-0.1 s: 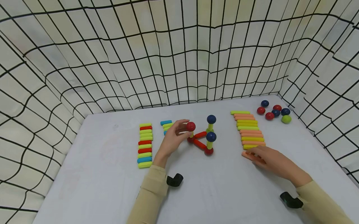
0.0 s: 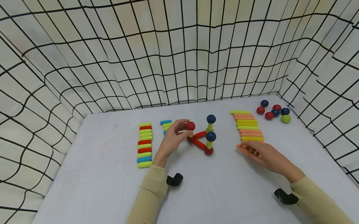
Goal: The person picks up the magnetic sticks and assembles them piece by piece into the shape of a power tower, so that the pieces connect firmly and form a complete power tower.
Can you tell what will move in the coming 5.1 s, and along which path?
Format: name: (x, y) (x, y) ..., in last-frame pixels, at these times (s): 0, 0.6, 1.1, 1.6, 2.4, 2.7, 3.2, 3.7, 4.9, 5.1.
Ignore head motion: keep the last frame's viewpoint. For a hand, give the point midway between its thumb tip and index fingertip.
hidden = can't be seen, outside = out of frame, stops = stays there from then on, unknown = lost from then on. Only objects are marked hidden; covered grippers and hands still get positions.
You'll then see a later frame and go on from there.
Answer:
long peach magnetic stick: (247, 151) (213, 129) (211, 128) (210, 129) (206, 124) (207, 124) (207, 124) (203, 129) stops
long yellow magnetic stick: (255, 147) (255, 147) (255, 147) (255, 147) (255, 147) (255, 147) (255, 147) (252, 147) (212, 125) (212, 126)
left hand: (183, 126) (184, 126) (184, 126) (185, 132) (194, 141) (184, 124) (187, 123) (190, 128) (190, 131) (190, 131)
right hand: (234, 150) (206, 131) (203, 132) (206, 143) (218, 134) (243, 135) (250, 145) (248, 148) (208, 127) (207, 127)

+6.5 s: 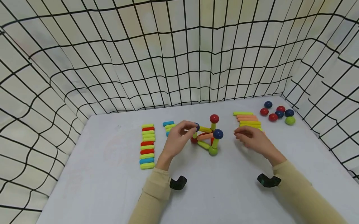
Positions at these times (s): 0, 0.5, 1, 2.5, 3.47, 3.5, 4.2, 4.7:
long peach magnetic stick: (259, 146) (259, 146) (256, 146) (212, 131) stops
left hand: (190, 128) (190, 129) (192, 135) (192, 135) (191, 135) (191, 135) (191, 135) (195, 137)
right hand: (228, 133) (253, 140) (252, 146) (209, 131) (206, 132) (206, 132) (206, 136) (210, 141)

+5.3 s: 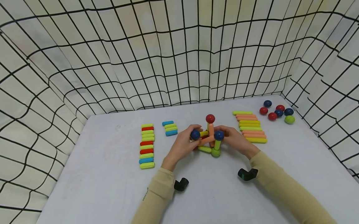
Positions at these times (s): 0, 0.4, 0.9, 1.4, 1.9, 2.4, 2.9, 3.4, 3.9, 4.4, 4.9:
long peach magnetic stick: (211, 131) (211, 132) (213, 131) (213, 131) (214, 131) (214, 130) (214, 130) (212, 130) (212, 130) (212, 131) (220, 131)
left hand: (194, 134) (194, 134) (195, 135) (195, 135) (194, 138) (193, 141) (198, 134) (195, 134) (194, 133) (194, 148) (189, 138)
right hand: (207, 134) (207, 134) (208, 133) (207, 134) (211, 142) (216, 142) (217, 141) (216, 142) (215, 142) (214, 144) (209, 141)

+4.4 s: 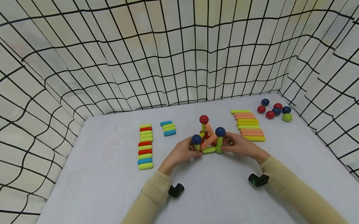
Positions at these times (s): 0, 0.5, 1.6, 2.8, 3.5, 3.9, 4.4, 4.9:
magnetic stick and ball tower: (207, 139) (210, 137) (208, 133) (205, 131) stops
long peach magnetic stick: (209, 142) (206, 137) (201, 134) hidden hidden hidden hidden hidden
long yellow magnetic stick: (202, 135) (208, 129) (207, 127) (206, 123) stops
long peach magnetic stick: (210, 131) (218, 130) (216, 132) (210, 134) stops
left hand: (192, 148) (188, 137) (198, 149) (194, 142) (191, 143) (190, 140) (163, 130) (170, 133)
right hand: (213, 144) (207, 140) (204, 137) unknown

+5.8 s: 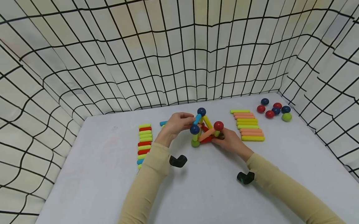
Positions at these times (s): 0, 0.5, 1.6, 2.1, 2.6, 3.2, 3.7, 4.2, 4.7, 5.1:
long yellow magnetic stick: (208, 122) (207, 123) (210, 132) (209, 133) (208, 134) (209, 135) (206, 133) (204, 134) stops
long peach magnetic stick: (207, 134) (207, 135) (195, 133) (195, 132) (195, 131) hidden hidden hidden hidden hidden
short blue magnetic stick: (197, 119) (198, 120) (203, 118) (205, 117) (205, 118) (208, 119) (216, 121) (213, 121) (212, 122) (210, 121)
short lime magnetic stick: (169, 129) (169, 129) (169, 129) (169, 129) (169, 129) (169, 129) (169, 129) (175, 130) (178, 130) (188, 118)
left hand: (187, 118) (187, 119) (186, 117) (188, 116) (185, 118) (192, 143) (164, 128) (167, 130) (171, 130) (181, 118)
right hand: (206, 136) (206, 137) (207, 136) (201, 118) (204, 119) (209, 133) (210, 140) (208, 140) (206, 141) (204, 139)

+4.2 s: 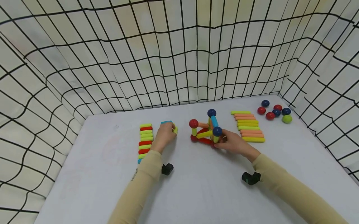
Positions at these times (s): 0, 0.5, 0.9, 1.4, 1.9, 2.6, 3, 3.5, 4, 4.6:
long peach magnetic stick: (203, 125) (202, 126) (200, 127) (198, 129) (198, 130) (199, 128) (200, 127) (204, 123) stops
short lime magnetic stick: (176, 130) (179, 130) (190, 118) (192, 122) (193, 122) (196, 123) (199, 121) (206, 117) stops
short lime magnetic stick: (170, 126) (170, 126) (170, 126) (170, 126) (170, 126) (170, 126) (170, 126) (170, 126) (173, 128) (191, 129)
left hand: (168, 130) (172, 130) (182, 118) (182, 121) (185, 120) (187, 122) (187, 125) (165, 121) (165, 127) (182, 129)
right hand: (208, 140) (207, 141) (205, 139) (205, 139) (205, 139) (204, 139) (205, 139) (211, 133) (211, 127) (208, 128)

